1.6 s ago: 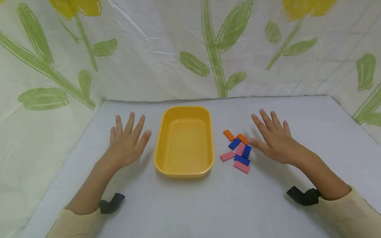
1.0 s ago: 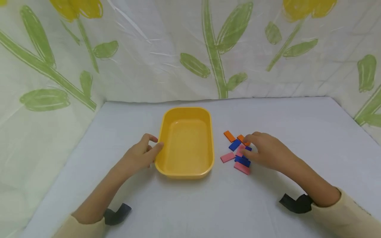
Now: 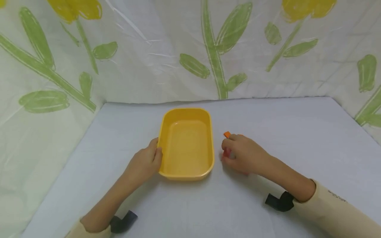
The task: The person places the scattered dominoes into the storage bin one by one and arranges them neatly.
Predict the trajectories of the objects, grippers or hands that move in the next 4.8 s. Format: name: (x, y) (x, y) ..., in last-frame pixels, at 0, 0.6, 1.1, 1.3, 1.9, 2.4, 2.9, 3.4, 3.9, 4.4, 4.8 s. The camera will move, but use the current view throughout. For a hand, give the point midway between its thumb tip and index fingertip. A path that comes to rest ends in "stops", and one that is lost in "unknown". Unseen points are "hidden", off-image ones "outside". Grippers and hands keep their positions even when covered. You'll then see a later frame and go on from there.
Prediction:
pink domino: (226, 153) (219, 132) (207, 124) (202, 124) (195, 128) (189, 126) (181, 126) (177, 128) stops
right hand: (223, 156) (216, 136) (203, 129) (198, 129) (193, 130) (188, 129) (178, 131) (173, 132) (174, 133) (190, 130) (212, 134)

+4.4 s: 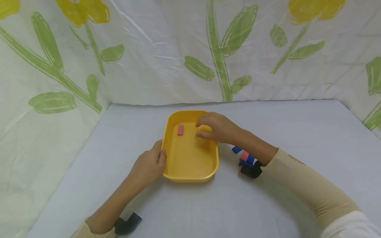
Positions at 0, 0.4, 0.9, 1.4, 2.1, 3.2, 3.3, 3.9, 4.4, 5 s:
pink domino: (245, 155) (245, 155) (245, 155) (246, 153) (245, 155) (246, 143) (244, 140) (229, 127) (216, 121) (204, 125)
right hand: (194, 132) (216, 136) (242, 146) (242, 158) (241, 161) (243, 150) (242, 147) (226, 133) (212, 128) (200, 131)

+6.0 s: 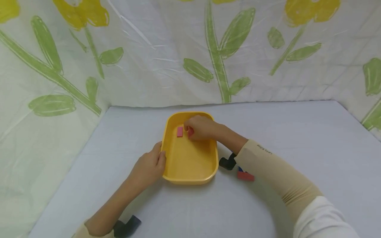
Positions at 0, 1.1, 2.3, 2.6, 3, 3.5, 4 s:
pink domino: (246, 177) (246, 177) (246, 177) (244, 175) (246, 182) (238, 191) (239, 179)
right hand: (187, 134) (181, 132) (238, 158) (244, 180) (241, 188) (234, 195) (236, 183)

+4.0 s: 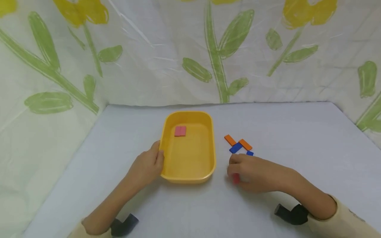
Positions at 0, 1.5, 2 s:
pink domino: (236, 178) (205, 127) (196, 132)
right hand: (234, 183) (203, 133) (194, 136)

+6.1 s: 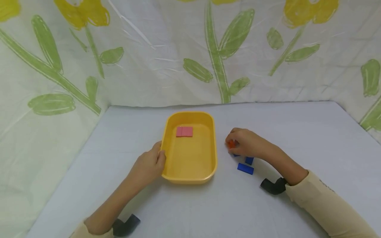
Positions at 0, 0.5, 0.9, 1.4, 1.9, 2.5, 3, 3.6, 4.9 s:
orange domino: (231, 143) (230, 146) (229, 136) (222, 123) (207, 124) (198, 130) (196, 131) stops
right hand: (226, 149) (226, 151) (225, 140) (217, 127) (203, 128) (196, 134) (195, 134) (192, 133) (245, 148)

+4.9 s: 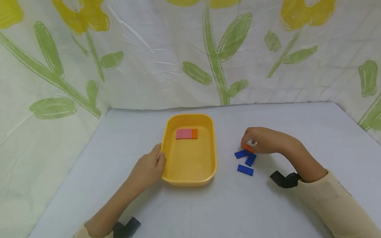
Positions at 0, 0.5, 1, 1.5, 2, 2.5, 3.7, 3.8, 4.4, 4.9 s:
orange domino: (248, 147) (248, 145) (245, 142) (229, 131) (213, 126) (202, 132) (198, 134) (198, 134) (201, 133) (201, 133)
right hand: (244, 150) (245, 149) (241, 147) (224, 136) (209, 132) (199, 136) (196, 134) (196, 135) (196, 136) (234, 144)

